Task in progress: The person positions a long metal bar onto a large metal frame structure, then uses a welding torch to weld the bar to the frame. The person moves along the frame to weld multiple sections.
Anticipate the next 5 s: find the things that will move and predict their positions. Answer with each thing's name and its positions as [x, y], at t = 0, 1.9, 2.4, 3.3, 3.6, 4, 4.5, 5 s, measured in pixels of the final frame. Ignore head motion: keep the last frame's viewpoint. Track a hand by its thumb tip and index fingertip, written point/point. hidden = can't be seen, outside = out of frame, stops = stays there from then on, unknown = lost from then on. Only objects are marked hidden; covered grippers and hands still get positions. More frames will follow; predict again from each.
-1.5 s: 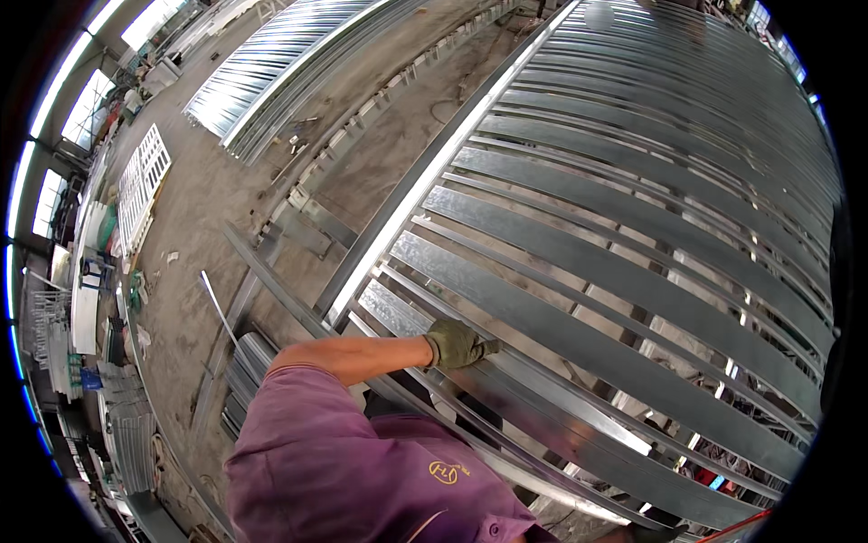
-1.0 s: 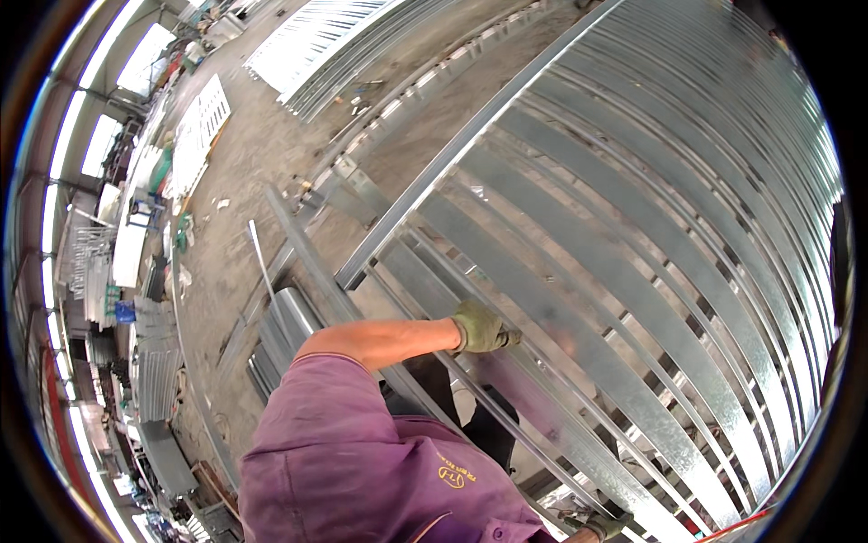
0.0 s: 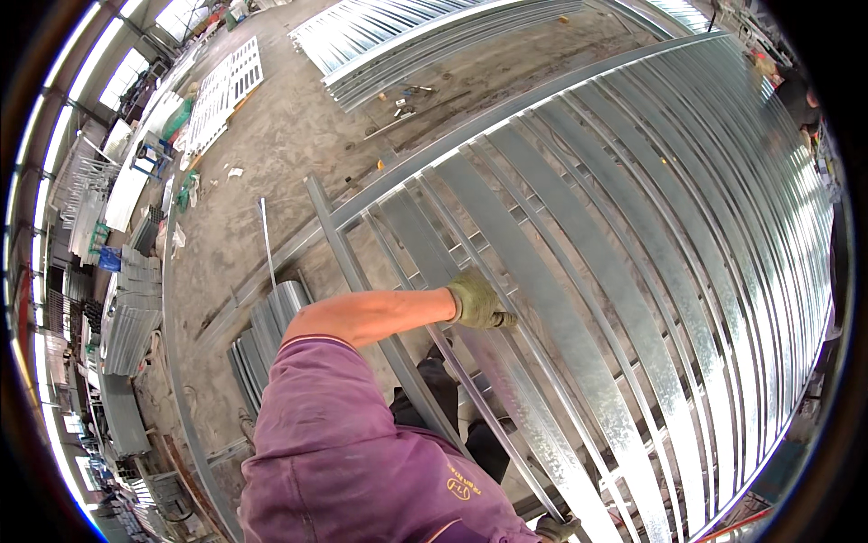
left hand: [510, 323]/[495, 303] [488, 278]/[477, 270] [442, 278]/[434, 267] [467, 312]/[456, 303] [470, 323]/[466, 308] [469, 314]/[458, 298] [477, 433]/[494, 415] [467, 467]/[490, 438]
right hand: [574, 509]/[570, 504] [575, 506]/[581, 499] [562, 486]/[549, 476] [542, 492]/[537, 487] [508, 476]/[508, 477] [484, 509]/[484, 503] [409, 536]/[408, 532] outside

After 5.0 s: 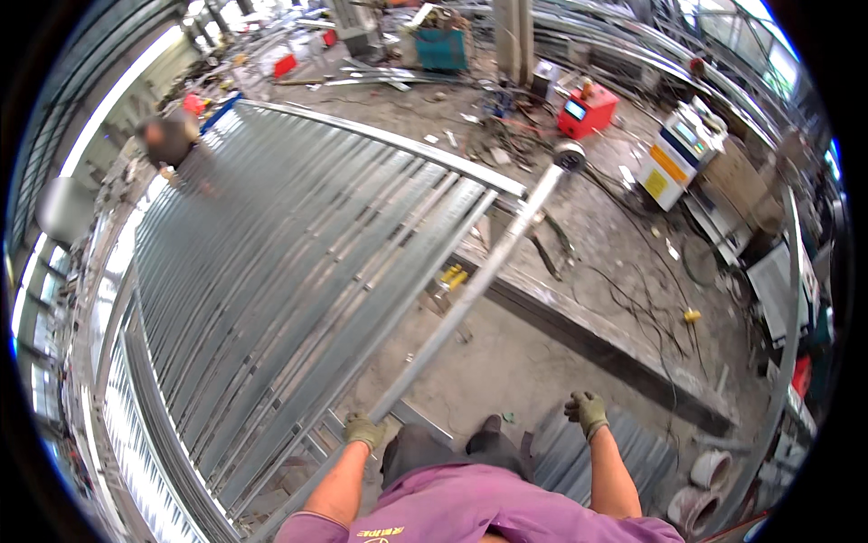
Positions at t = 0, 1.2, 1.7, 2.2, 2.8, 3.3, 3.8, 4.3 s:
left hand: [386, 424]/[358, 411] [392, 433]/[359, 420] [436, 369]/[403, 367] [546, 225]/[521, 231] [541, 190]/[525, 199] [493, 178]/[491, 196] [489, 192]/[494, 207] [524, 209]/[535, 230]
right hand: [575, 391]/[572, 396] [661, 312]/[657, 318] [646, 311]/[646, 314] [667, 189]/[667, 194] [642, 185]/[642, 191] [626, 162]/[624, 161] [566, 137]/[568, 141] [518, 111]/[522, 116]

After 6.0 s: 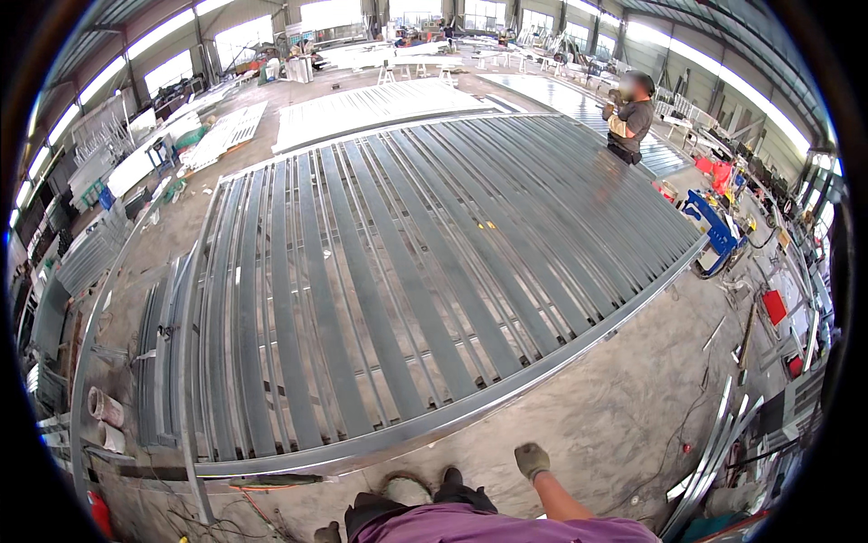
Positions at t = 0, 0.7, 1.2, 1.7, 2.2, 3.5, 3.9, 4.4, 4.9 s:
left hand: [335, 518]/[334, 524] [338, 518]/[336, 524] [361, 522]/[362, 528] [367, 533]/[365, 532] [367, 528]/[368, 530] [350, 523]/[351, 528] [324, 488]/[319, 496] [305, 475]/[308, 479] [298, 471]/[307, 477]
right hand: [519, 450]/[522, 452] [514, 390]/[522, 391] [521, 385]/[529, 389] [519, 383]/[528, 388] [522, 381]/[531, 387] [527, 377]/[533, 381] [579, 404]/[577, 409] [510, 477]/[512, 480] [515, 519]/[515, 521]

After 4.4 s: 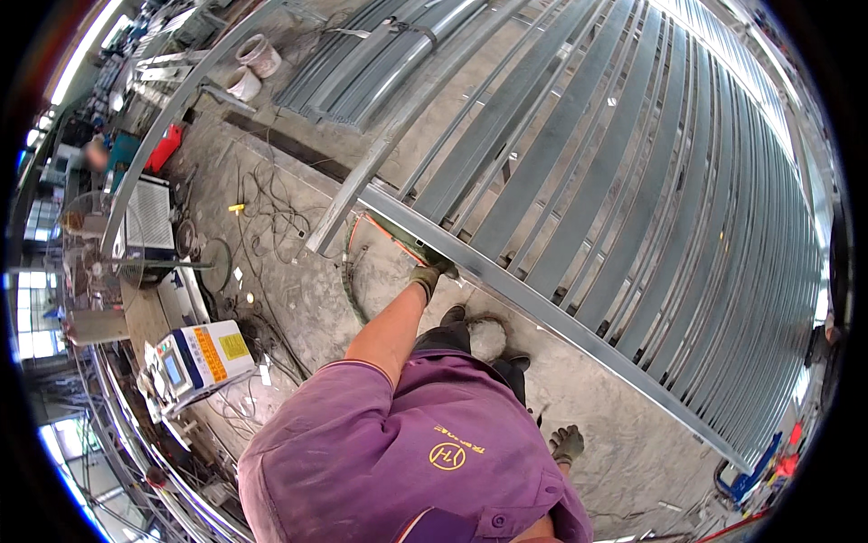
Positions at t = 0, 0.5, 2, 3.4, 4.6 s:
white handheld welding torch with green hose: [450, 270] hidden [459, 318] [510, 374] [504, 371]
left hand: [440, 261]/[434, 263] [436, 251]/[432, 257] [376, 269]/[387, 272] [454, 356]/[486, 375] [460, 365]/[487, 380]
right hand: [569, 426]/[566, 428] [530, 452]/[526, 452] [524, 405]/[515, 408] [529, 371]/[509, 370] [509, 366]/[485, 360]

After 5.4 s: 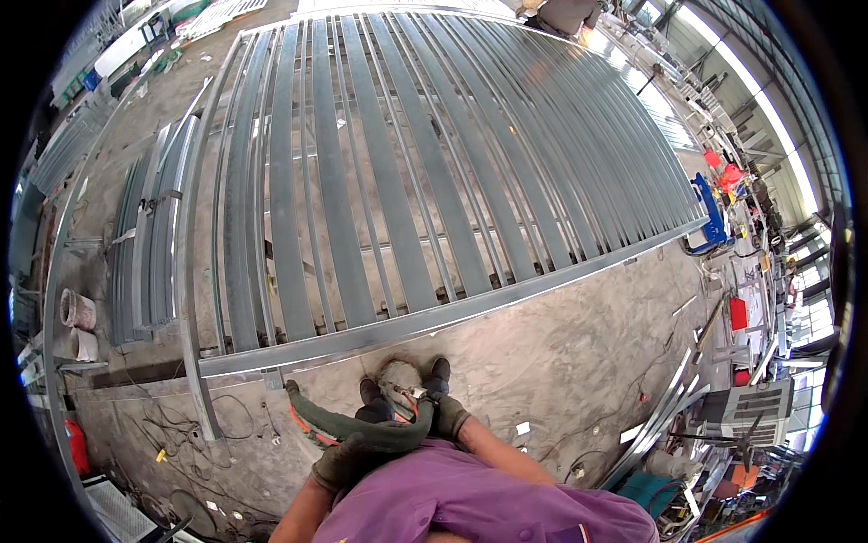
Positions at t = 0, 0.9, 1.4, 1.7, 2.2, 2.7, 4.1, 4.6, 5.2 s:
white handheld welding torch with green hose: [418, 398] [440, 395] [477, 380] [489, 374] [549, 377] [613, 320] [590, 209] [502, 169] [355, 186]
left hand: [351, 439]/[389, 432] [363, 430]/[398, 427] [372, 426]/[399, 424] [365, 408]/[388, 410] [370, 401]/[386, 402] [335, 388]/[341, 392] [241, 372]/[249, 387] [235, 345]/[243, 371] [232, 353]/[241, 377]
right hand: [424, 393]/[418, 398] [444, 390]/[434, 389] [484, 370]/[475, 373] [490, 372]/[489, 365] [535, 368]/[537, 374] [584, 326]/[586, 317] [575, 218]/[560, 207] [489, 190]/[482, 188] [356, 208]/[355, 214]

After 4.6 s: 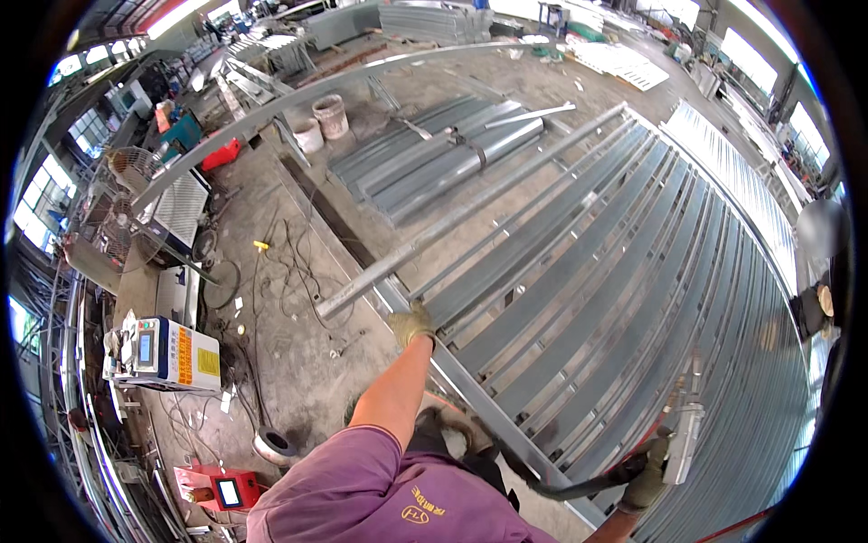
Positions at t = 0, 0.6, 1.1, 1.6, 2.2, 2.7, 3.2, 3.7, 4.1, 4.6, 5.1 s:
white handheld welding torch with green hose: [684, 434] [614, 340] [508, 275] [458, 294] [453, 296] [453, 296] [454, 297] [455, 297] [456, 298] [457, 299] [468, 293]
left hand: [415, 302]/[395, 317] [407, 302]/[389, 318] [385, 308]/[388, 321] [386, 318]/[391, 325] stops
right hand: [665, 439]/[663, 431] [599, 354]/[593, 354] [502, 293]/[504, 305] [452, 312]/[452, 314] [446, 315]/[447, 318] [445, 317]/[446, 319] [446, 317]/[447, 318] [446, 317]/[447, 318] [448, 319]/[450, 319] [450, 320]/[451, 320] [459, 315]/[459, 316]

